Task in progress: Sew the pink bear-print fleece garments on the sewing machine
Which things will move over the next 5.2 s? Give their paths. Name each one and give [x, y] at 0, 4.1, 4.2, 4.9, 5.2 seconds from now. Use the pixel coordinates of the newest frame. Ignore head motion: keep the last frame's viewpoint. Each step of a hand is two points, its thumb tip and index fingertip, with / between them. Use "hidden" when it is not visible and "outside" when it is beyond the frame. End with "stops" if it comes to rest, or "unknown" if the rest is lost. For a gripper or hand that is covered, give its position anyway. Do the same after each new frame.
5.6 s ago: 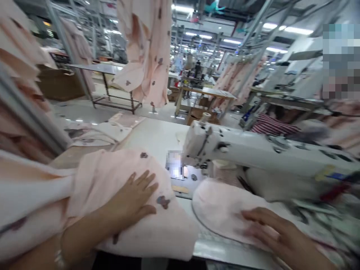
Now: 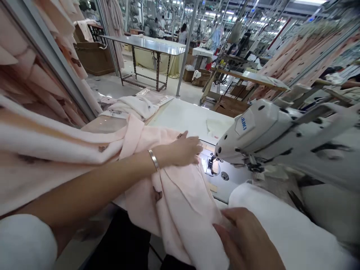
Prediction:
pink bear-print fleece garment: [149, 176] [161, 184] [164, 182] [165, 170] [166, 169]
left hand: [202, 161]/[197, 158] [214, 186]/[212, 175] [213, 180]/[209, 177] [227, 251]/[221, 220] [215, 234]/[218, 209]
right hand: [220, 225]/[222, 211] [232, 247]/[220, 238] [228, 235]/[217, 229] outside/[226, 261] [242, 260]/[222, 250]

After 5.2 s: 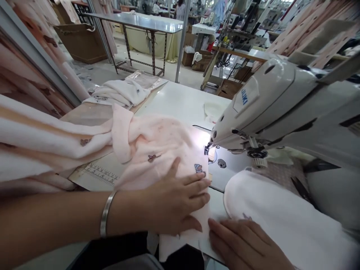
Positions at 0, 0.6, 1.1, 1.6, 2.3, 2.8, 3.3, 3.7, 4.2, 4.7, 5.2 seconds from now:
pink bear-print fleece garment: [155, 157] [159, 117] [146, 164] [132, 164] [118, 170] [94, 186] [129, 176] [136, 180] [143, 182] [139, 169] [143, 171]
left hand: [204, 224]/[210, 197] [201, 151]/[205, 139] [197, 225]/[200, 207] [167, 202]/[178, 216] outside [175, 266]/[173, 261] [183, 146]/[187, 151] [189, 157]/[194, 162] [202, 165]/[207, 153] [199, 180]/[202, 175] [199, 161]/[203, 150]
right hand: [232, 251]/[212, 239] [209, 162]/[205, 162] [205, 218]/[193, 206] [203, 258]/[213, 244] outside/[200, 241] outside/[240, 242] [192, 249]/[184, 226] [204, 255]/[200, 247] [209, 186]/[213, 165] [211, 184]/[203, 180] [214, 192]/[205, 188]

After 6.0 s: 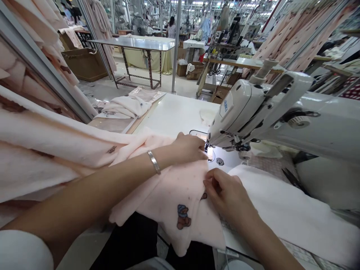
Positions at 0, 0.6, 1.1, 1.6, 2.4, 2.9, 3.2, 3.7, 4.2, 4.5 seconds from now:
pink bear-print fleece garment: [155, 176] [149, 163] [150, 156] [154, 155] [159, 152] [160, 155] [167, 135] [165, 134] [160, 137] [160, 137]
left hand: [206, 155]/[199, 155] [204, 192]/[200, 185] [204, 171]/[205, 162] [199, 172]/[201, 177] [202, 149]/[200, 153] [201, 147]/[205, 141] [207, 132]/[213, 128] [203, 145]/[202, 142] [194, 164]/[191, 168] [195, 166]/[192, 169]
right hand: [206, 180]/[209, 184] [209, 163]/[206, 164] [222, 159]/[225, 164] [224, 161]/[226, 164] [224, 161]/[222, 159] [210, 188]/[202, 178] [220, 167]/[215, 156] [217, 171]/[211, 165] [208, 174]/[201, 171] [206, 170]/[201, 166]

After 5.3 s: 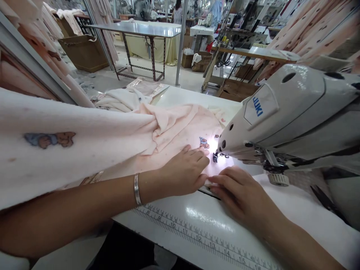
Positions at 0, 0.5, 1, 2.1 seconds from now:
pink bear-print fleece garment: [163, 139] [165, 137] [164, 137] [149, 152]
left hand: [206, 175]/[207, 166] [209, 170]/[212, 156] [208, 171]/[205, 176] [207, 186]/[207, 185]
right hand: [217, 187]/[211, 182] [218, 184]/[212, 180] [230, 171]/[221, 170] [232, 176]/[229, 170]

